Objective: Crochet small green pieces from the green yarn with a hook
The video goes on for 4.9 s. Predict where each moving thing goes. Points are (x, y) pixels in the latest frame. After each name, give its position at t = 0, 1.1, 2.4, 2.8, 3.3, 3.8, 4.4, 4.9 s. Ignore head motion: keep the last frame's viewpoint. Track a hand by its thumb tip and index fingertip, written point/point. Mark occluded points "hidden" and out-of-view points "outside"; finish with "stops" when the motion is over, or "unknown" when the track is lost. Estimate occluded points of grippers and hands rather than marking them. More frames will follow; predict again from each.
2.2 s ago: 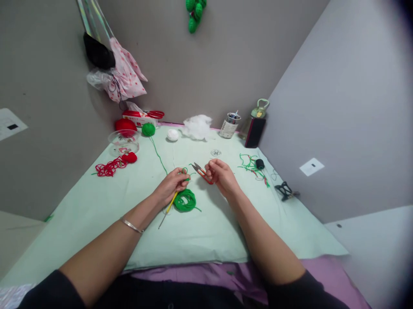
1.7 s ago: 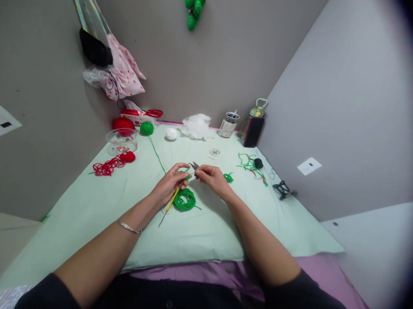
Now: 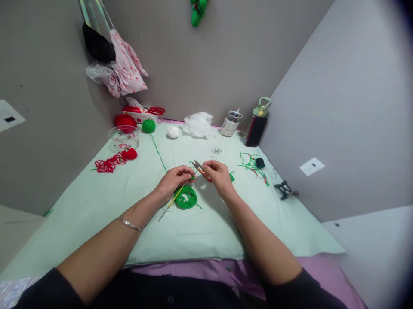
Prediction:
right hand: (202, 166)/(202, 169) (194, 173)/(193, 175) (191, 172)/(195, 173) (192, 172)/(195, 173) (192, 173)/(192, 174) (193, 174)/(191, 174) (195, 173)/(192, 175) (194, 176)/(193, 178)

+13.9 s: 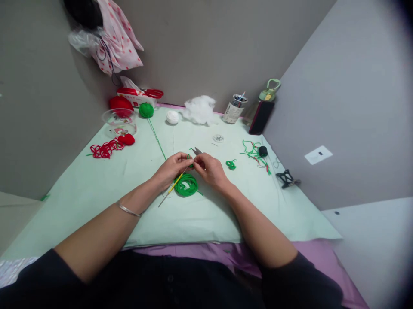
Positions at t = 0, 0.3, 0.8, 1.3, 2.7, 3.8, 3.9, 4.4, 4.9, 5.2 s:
yellow-handled crochet hook: (174, 184) (173, 186) (172, 185) (170, 184) (170, 181) (173, 184) (179, 178) (220, 149) (221, 202) (223, 205)
small green crochet piece: (192, 166) (191, 165) (189, 165) (184, 160) (182, 156) (183, 159) (183, 159) (181, 160) (172, 189) (183, 188)
left hand: (196, 161)/(192, 159) (194, 162)/(190, 158) (191, 162)/(187, 158) (187, 156)/(183, 153) (179, 145)/(181, 145) (183, 148)/(186, 147) (184, 149)/(187, 147) (182, 144)/(195, 162) (189, 202)/(191, 196) (186, 190)/(192, 200)
right hand: (194, 164)/(193, 165) (193, 164)/(192, 166) (196, 164)/(194, 164) (202, 162)/(203, 158) (197, 155)/(198, 162) (176, 173)/(173, 181) (180, 170)/(174, 173) (201, 149)/(197, 149) (192, 191)/(183, 186) (198, 194)/(187, 188)

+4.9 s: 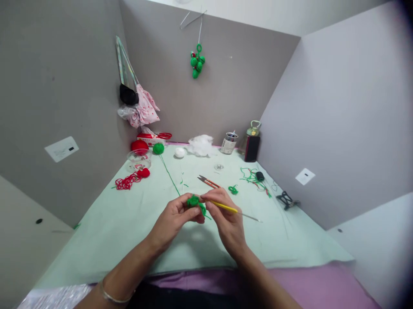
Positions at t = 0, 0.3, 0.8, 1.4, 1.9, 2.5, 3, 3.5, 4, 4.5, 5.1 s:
yellow-handled crochet hook: (225, 207) (227, 210) (222, 207) (218, 201) (240, 199) (247, 199) (229, 212) (224, 218) (222, 221) (221, 215) (223, 206)
small green crochet piece: (194, 202) (200, 202) (202, 210) (207, 201) (238, 202) (229, 200) (206, 209) (204, 209) (204, 207) (201, 208) (204, 210)
loose coil of green yarn: (201, 211) (201, 211) (201, 211) (195, 210) (193, 212) (194, 205) stops
left hand: (205, 209)/(205, 207) (203, 202)/(206, 211) (205, 213)/(201, 204) (195, 198)/(193, 200) (197, 200)/(200, 201) (159, 184)/(165, 174) (186, 186)/(193, 197) (208, 210)/(206, 202) (207, 207)/(204, 195) stops
right hand: (207, 202)/(201, 199) (209, 205)/(202, 201) (203, 206)/(204, 204) (208, 199)/(208, 195) (237, 198)/(240, 193) (231, 195)/(233, 194) (208, 206)/(209, 203) (207, 208)/(206, 205) (206, 209)/(205, 207) (203, 209)/(207, 207) (212, 205)/(210, 204)

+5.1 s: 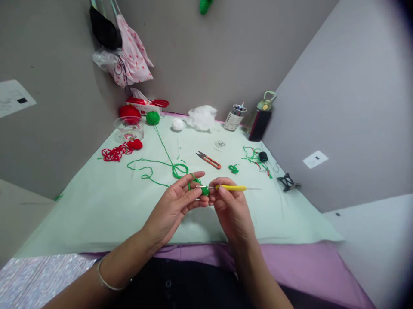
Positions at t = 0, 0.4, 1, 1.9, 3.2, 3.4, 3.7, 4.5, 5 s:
yellow-handled crochet hook: (231, 188) (236, 191) (239, 187) (245, 219) (234, 222) (245, 195) (242, 188) (225, 229) (249, 204)
small green crochet piece: (205, 191) (205, 192) (206, 191) (203, 192) (205, 200) (204, 194) (207, 194) (204, 196) (203, 194)
left hand: (206, 187)/(205, 173) (209, 195)/(205, 172) (208, 189)/(207, 174) (206, 193)/(199, 171) (208, 190)/(209, 179) (207, 189)/(207, 178) (209, 191)/(209, 179) stops
right hand: (217, 186)/(214, 184) (217, 188)/(213, 185) (223, 185)/(218, 183) (219, 202)/(210, 203) (216, 197)/(208, 192) (225, 191)/(217, 190) (227, 186)/(220, 186) (213, 203)/(204, 196) (227, 195)/(219, 193)

